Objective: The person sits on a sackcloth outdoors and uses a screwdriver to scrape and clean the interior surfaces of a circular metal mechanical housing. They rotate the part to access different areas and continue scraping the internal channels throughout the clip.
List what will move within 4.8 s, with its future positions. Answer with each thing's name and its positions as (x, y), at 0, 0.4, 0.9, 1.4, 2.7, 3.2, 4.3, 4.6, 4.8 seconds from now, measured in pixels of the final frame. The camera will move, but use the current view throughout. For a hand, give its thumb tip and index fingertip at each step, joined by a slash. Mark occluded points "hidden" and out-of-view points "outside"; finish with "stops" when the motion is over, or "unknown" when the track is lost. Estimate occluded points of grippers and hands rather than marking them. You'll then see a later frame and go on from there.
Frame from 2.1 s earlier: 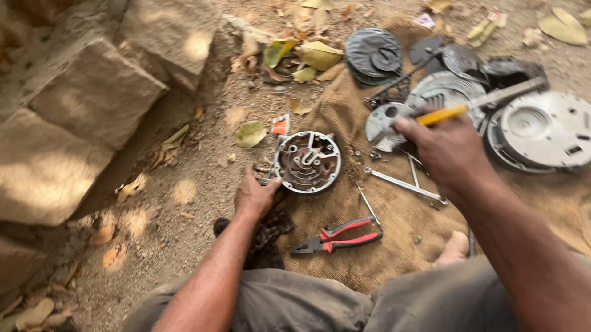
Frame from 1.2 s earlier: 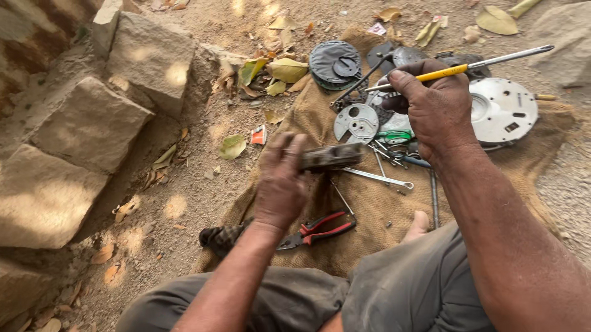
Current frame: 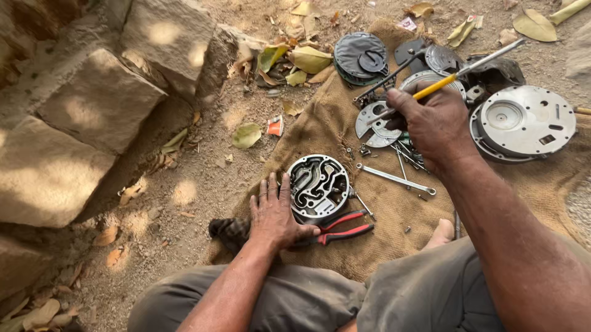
round metal housing with channels: (318, 186) (315, 180) (312, 175) (317, 175) (313, 170) stops
yellow-handled screwdriver: (435, 88) (406, 105) (365, 124) (367, 133) (328, 154) (332, 152) (330, 149) (333, 147) (336, 148)
left hand: (320, 235)/(286, 171) (324, 216)/(277, 163) (297, 211)/(273, 172) (318, 206)/(284, 180) (315, 214)/(277, 174) (314, 214)/(277, 173) (310, 213)/(274, 173) stops
right hand: (392, 92)/(393, 100) (376, 114)/(374, 116) (348, 137)/(350, 138) (344, 140)/(347, 139) (316, 148)/(322, 145) (318, 148)/(320, 143) stops

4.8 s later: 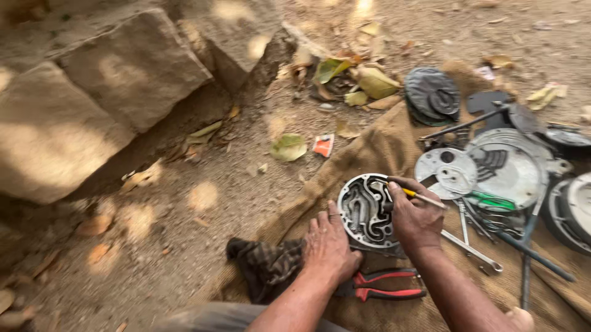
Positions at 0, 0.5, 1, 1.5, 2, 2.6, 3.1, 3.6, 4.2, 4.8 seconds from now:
round metal housing with channels: (370, 210) (371, 205) (369, 205) (375, 199) (374, 203) (368, 209) (364, 212) (371, 212) (368, 213) (359, 212)
yellow-handled screwdriver: (409, 192) (404, 205) (387, 209) (364, 225) (376, 217) (390, 207) (376, 194) (356, 165) (392, 174) (385, 172)
left hand: (357, 253)/(323, 199) (355, 251)/(324, 198) (358, 252)/(325, 198) (348, 248)/(325, 198) (357, 251)/(326, 198) (360, 254)/(327, 199) (357, 253)/(323, 198) (358, 256)/(324, 199) (348, 255)/(325, 198) (339, 252)/(328, 198)
right hand: (390, 184)/(388, 178) (402, 197)/(393, 191) (375, 198)/(377, 189) (351, 209)/(354, 198) (364, 199)/(367, 192) (372, 197)/(367, 194) (364, 194)/(358, 188) (349, 179)/(346, 179) (374, 177)/(369, 176) (374, 176)/(367, 174)

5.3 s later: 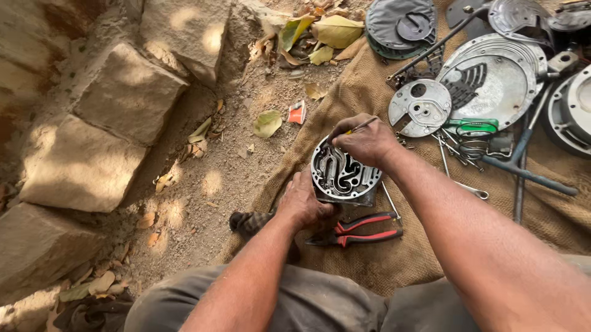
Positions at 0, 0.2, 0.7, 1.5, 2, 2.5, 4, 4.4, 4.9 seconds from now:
round metal housing with channels: (344, 170) (346, 166) (345, 165) (345, 163) (343, 165) (346, 163) (348, 163) (350, 159) (346, 157)
yellow-handled screwdriver: (348, 132) (357, 126) (359, 130) (361, 138) (357, 147) (361, 144) (362, 135) (356, 142) (340, 141)
left hand: (332, 211)/(314, 163) (333, 210)/(314, 162) (335, 209)/(310, 161) (338, 210)/(303, 162) (336, 207)/(303, 160) (339, 209)/(303, 163) (340, 205)/(305, 160) stops
right hand: (337, 142)/(334, 142) (339, 132)/(335, 132) (341, 136)/(339, 135) (342, 140)/(341, 137) (342, 144)/(341, 141) (343, 142)/(340, 139) (345, 138)/(346, 139) (338, 150)/(337, 146) (326, 153)/(326, 148)

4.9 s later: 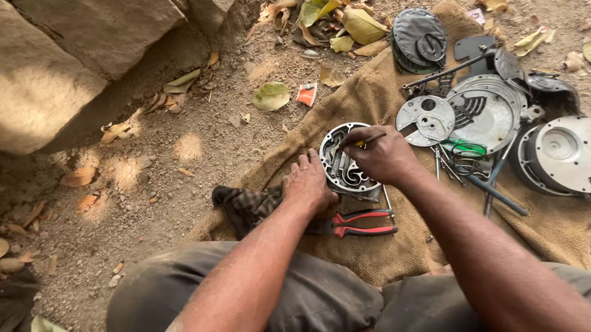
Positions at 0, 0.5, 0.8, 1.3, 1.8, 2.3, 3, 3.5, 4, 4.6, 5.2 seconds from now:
round metal housing with channels: (351, 160) (354, 167) (360, 166) (354, 159) (355, 158) (356, 158) (360, 156) (357, 157) (360, 157) stops
yellow-handled screwdriver: (360, 143) (352, 138) (353, 138) (353, 150) (355, 145) (362, 164) (377, 173) (391, 153) (379, 184) (357, 209) (370, 227)
right hand: (345, 150)/(342, 145) (340, 145)/(334, 145) (339, 150)/(331, 149) (339, 154)/(334, 149) (340, 163)/(338, 157) (348, 174)/(345, 170) (359, 176)/(352, 170) (365, 163)/(360, 162) (363, 187)/(360, 179) (356, 228)/(353, 209) (359, 225)/(352, 211)

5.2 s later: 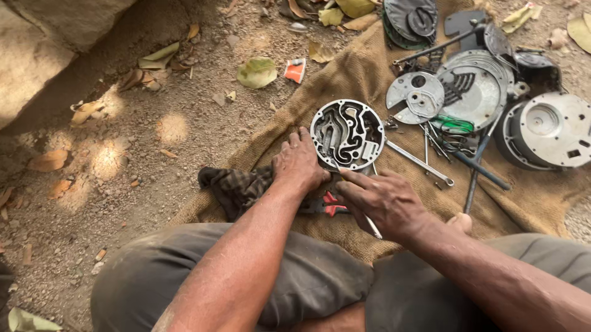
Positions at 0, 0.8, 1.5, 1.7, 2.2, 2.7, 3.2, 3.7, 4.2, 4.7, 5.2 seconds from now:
round metal housing with channels: (347, 136) (349, 136) (345, 134) (344, 128) (344, 123) (343, 126) (341, 124) (345, 120) (340, 125) (361, 122) (361, 122)
yellow-handled screwdriver: (357, 205) (380, 174) (386, 156) (385, 157) (370, 147) (365, 142) (363, 146) (369, 134) (365, 139) (379, 115) (408, 122)
left hand: (327, 179)/(298, 129) (327, 178)/(296, 126) (322, 177)/(294, 124) (311, 166)/(296, 116) (304, 154)/(302, 106) (302, 157)/(300, 107) (295, 157)/(298, 106) (297, 156)/(298, 107) (293, 157)/(296, 107) (313, 151)/(297, 128) (339, 145)/(344, 150)
right hand: (347, 203)/(339, 190) (360, 181)/(352, 174) (368, 168)/(359, 160) (367, 166)/(359, 158) (349, 147)/(343, 141) (346, 139)/(345, 138) (345, 140)/(340, 138) (348, 133)/(348, 132) (347, 135)/(345, 137) (371, 111)/(366, 112) (400, 121)/(390, 120)

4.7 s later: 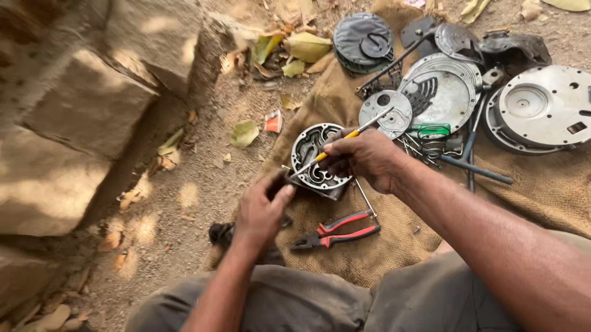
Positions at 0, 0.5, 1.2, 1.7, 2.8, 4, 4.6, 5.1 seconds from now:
yellow-handled screwdriver: (338, 145) (351, 149) (334, 164) (327, 155) (269, 192) (269, 193) (292, 199) (298, 205)
dark dirty rag: (225, 234) (225, 234) (246, 226) (244, 228) (295, 247) (303, 222) (326, 234) (310, 230)
left hand: (290, 190)/(278, 172) (294, 185)/(304, 186) (284, 221)/(269, 204) (273, 220)/(261, 199) (250, 183)/(260, 191) (250, 179)/(261, 190) (276, 187)/(286, 197) (285, 193)/(295, 198)
right hand: (328, 143)/(326, 145) (340, 151)/(336, 151) (327, 180)/(318, 162) (346, 172)/(321, 149) (318, 255)/(318, 227) (330, 203)/(331, 196) (320, 203)/(324, 194) (318, 209)/(310, 188)

